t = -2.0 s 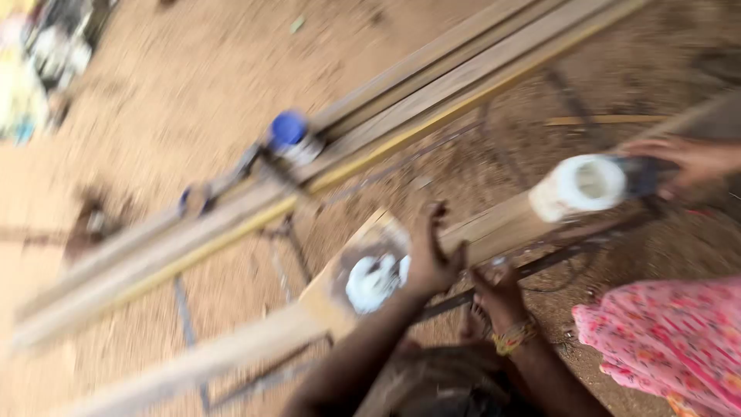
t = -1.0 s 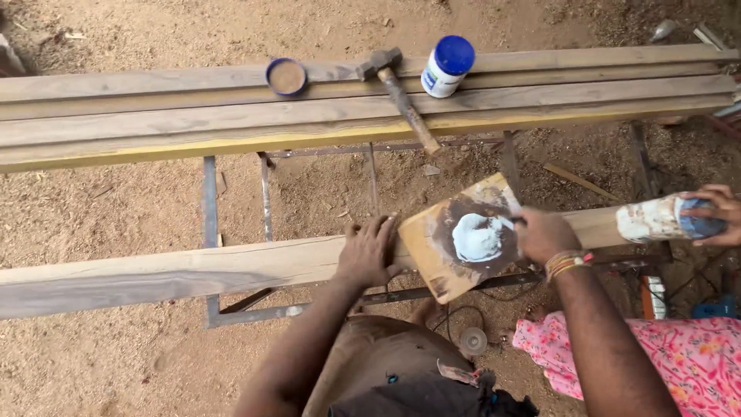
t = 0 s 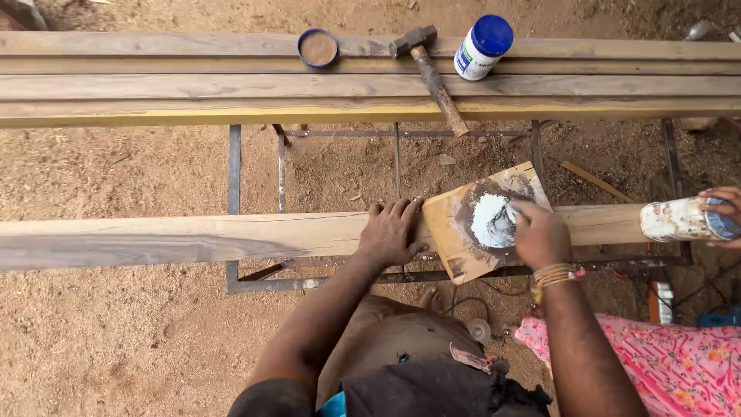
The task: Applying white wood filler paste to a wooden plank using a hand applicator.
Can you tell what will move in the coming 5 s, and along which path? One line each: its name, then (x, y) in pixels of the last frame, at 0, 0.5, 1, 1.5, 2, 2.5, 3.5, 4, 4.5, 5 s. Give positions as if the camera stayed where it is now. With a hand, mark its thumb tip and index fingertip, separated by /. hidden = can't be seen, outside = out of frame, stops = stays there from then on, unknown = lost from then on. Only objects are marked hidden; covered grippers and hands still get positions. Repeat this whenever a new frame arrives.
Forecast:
metal putty scraper with dark grip: (508, 217) (499, 226) (504, 213) (513, 205) (532, 213) (525, 208) (517, 233) (518, 214) (552, 215) (530, 218)
left hand: (425, 250)/(415, 198) (438, 230)/(407, 190) (442, 225)/(411, 190) (446, 219)/(419, 185) (596, 312)/(610, 271) (598, 401)/(609, 385) unknown
right hand: (521, 220)/(513, 207) (513, 227)/(491, 225) (515, 213)/(505, 209) (513, 210)/(516, 206) (534, 210)/(536, 205) (528, 206)/(533, 199) (518, 225)/(517, 223) (520, 211)/(522, 204) (547, 212)/(545, 207) (528, 220)/(528, 213)

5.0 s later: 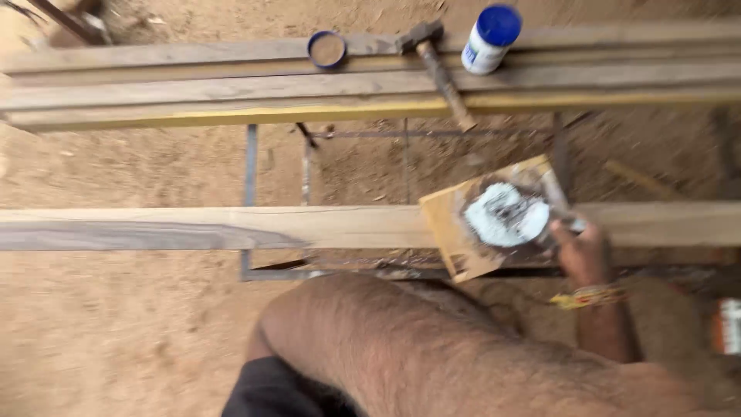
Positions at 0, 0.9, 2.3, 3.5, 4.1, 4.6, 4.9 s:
metal putty scraper with dark grip: (552, 224) (537, 217) (522, 231) (528, 206) (522, 210) (505, 215) (516, 229)
left hand: (438, 367)/(444, 368) (457, 250)/(439, 191) (442, 209)/(422, 195) stops
right hand: (550, 224)/(551, 218) (542, 216)/(542, 213) (538, 237)/(524, 233) (535, 206)/(533, 200) (533, 210)/(515, 209) (521, 212)/(508, 216) (531, 245)/(514, 229)

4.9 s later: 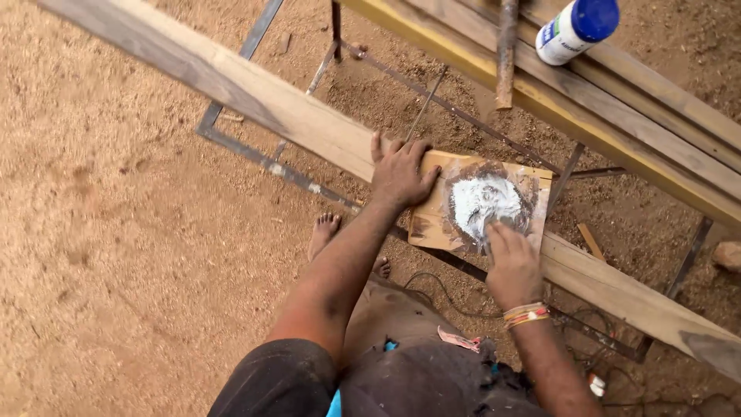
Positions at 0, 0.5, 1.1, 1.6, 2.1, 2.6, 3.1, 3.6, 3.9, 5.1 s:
metal putty scraper with dark grip: (496, 226) (497, 225) (522, 213) (521, 213) (507, 228) (512, 216) (520, 209) (512, 224) (505, 214) (496, 205)
right hand: (500, 249)/(494, 225) (516, 230)/(499, 219) (514, 218)/(521, 215) (538, 208)/(531, 209) (509, 239)/(501, 223) (507, 220)/(513, 210) (518, 207)/(529, 208) (524, 237)/(508, 219) (522, 232)/(499, 214) (503, 212)/(493, 200)

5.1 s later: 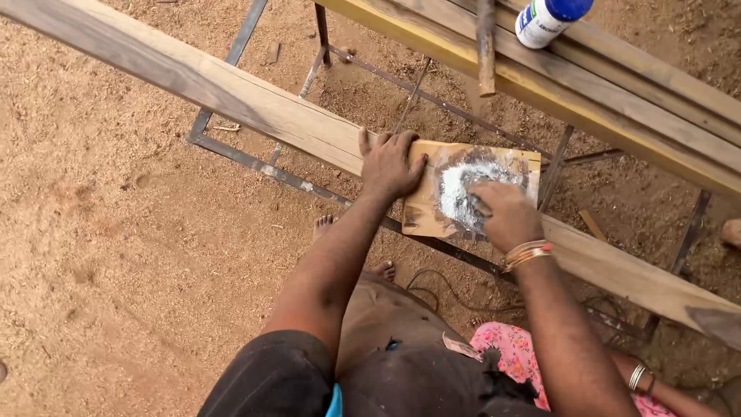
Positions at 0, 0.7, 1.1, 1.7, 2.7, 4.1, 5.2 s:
metal putty scraper with dark grip: (476, 197) (495, 207) (461, 184) (489, 191) (497, 203) (472, 177) (459, 189)
left hand: (425, 156)/(413, 136) (421, 154)/(410, 134) (422, 150)/(409, 131) (425, 151)/(414, 130) (435, 153)/(425, 131) (430, 142)/(424, 129) (430, 139)/(424, 126)
right hand: (483, 203)/(472, 192) (506, 209)/(492, 208) (466, 179)/(457, 183) (504, 207)/(487, 199) (507, 199)/(504, 196) (484, 187)/(466, 190) (480, 207)/(462, 211)

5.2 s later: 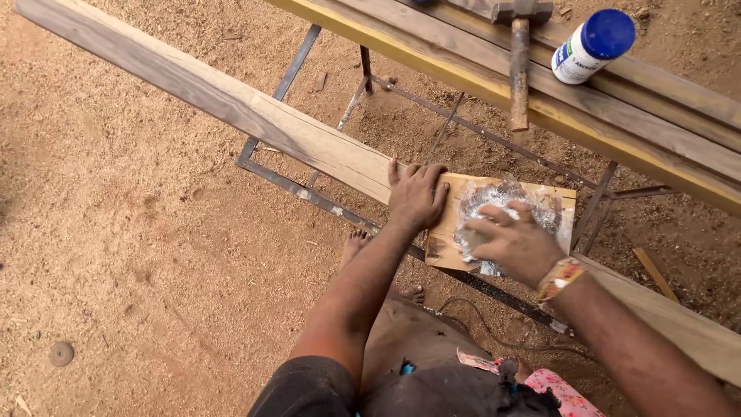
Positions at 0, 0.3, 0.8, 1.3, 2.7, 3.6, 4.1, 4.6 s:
metal putty scraper with dark grip: (476, 235) (509, 229) (520, 259) (533, 257) (519, 225) (522, 239) (516, 221) (520, 220)
right hand: (498, 255)/(479, 258) (533, 254)/(510, 254) (521, 278)/(511, 258) (531, 262)/(524, 248) (518, 238)/(509, 230) (521, 233)/(524, 242) (521, 222)/(525, 214) (525, 218)/(521, 208)

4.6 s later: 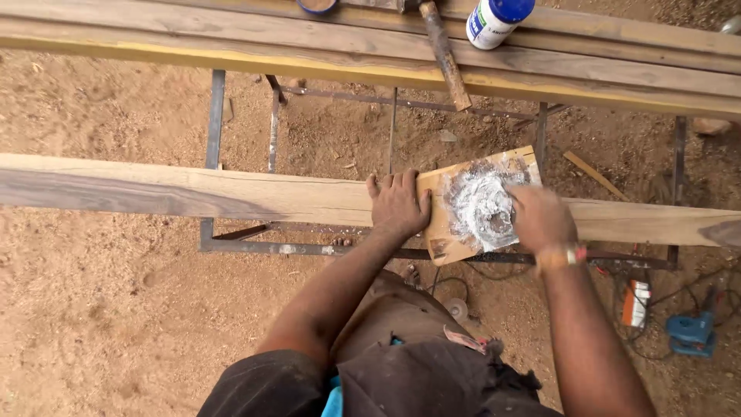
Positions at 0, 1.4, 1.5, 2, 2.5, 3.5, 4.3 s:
metal putty scraper with dark grip: (509, 205) (518, 211) (516, 219) (518, 205) (509, 226) (502, 210) (512, 204)
right hand: (514, 203)/(505, 192) (516, 212)/(514, 211) (511, 219)/(514, 223) (531, 194)/(525, 191) (515, 233)/(506, 222) (504, 199)/(497, 194) (538, 222)/(510, 226)

